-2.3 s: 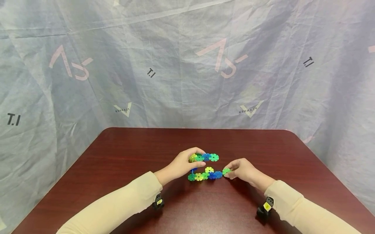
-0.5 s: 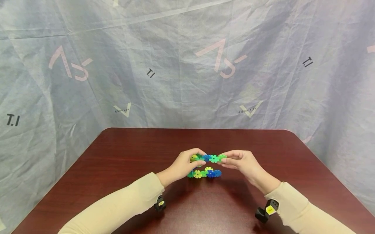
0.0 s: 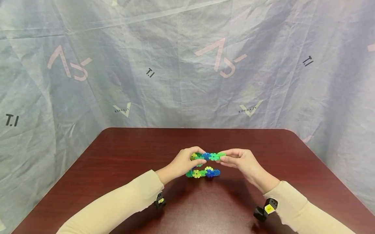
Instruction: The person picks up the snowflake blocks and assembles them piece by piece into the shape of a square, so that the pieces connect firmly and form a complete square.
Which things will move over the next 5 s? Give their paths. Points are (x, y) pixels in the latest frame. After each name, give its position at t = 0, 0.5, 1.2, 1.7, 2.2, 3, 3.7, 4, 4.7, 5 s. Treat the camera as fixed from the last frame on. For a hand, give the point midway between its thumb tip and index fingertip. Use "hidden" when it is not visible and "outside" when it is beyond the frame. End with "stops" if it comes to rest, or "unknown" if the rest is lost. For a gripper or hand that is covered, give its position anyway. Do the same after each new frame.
mint green snowflake block: (214, 157) (214, 154) (205, 154) hidden hidden hidden (188, 165) stops
lime green snowflake block: (221, 155) (221, 153) (211, 153) (205, 153) (197, 154) (190, 158) stops
yellow snowflake block: (209, 169) (209, 169) (209, 169) (209, 169) (209, 169) (211, 167) (202, 157) (198, 161) stops
left hand: (213, 158) (215, 156) (217, 155) (210, 154) (203, 156) (198, 159) stops
right hand: (226, 156) (225, 154) (220, 156) (220, 154) (216, 165) (221, 165) (209, 154) (205, 157) (201, 157) (201, 158)

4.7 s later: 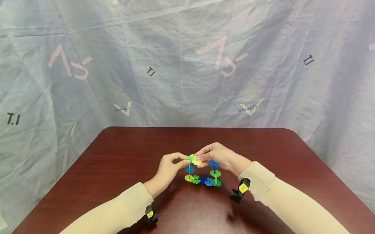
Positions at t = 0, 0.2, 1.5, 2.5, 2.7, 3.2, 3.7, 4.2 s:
right hand: (202, 156) (202, 157) (206, 158) (206, 160) (207, 158) stops

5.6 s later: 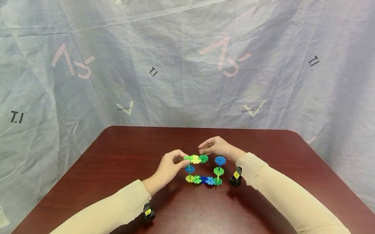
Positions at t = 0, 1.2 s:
right hand: (206, 149) (204, 157)

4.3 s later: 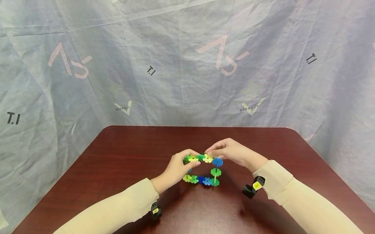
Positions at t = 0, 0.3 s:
right hand: (214, 153) (221, 155)

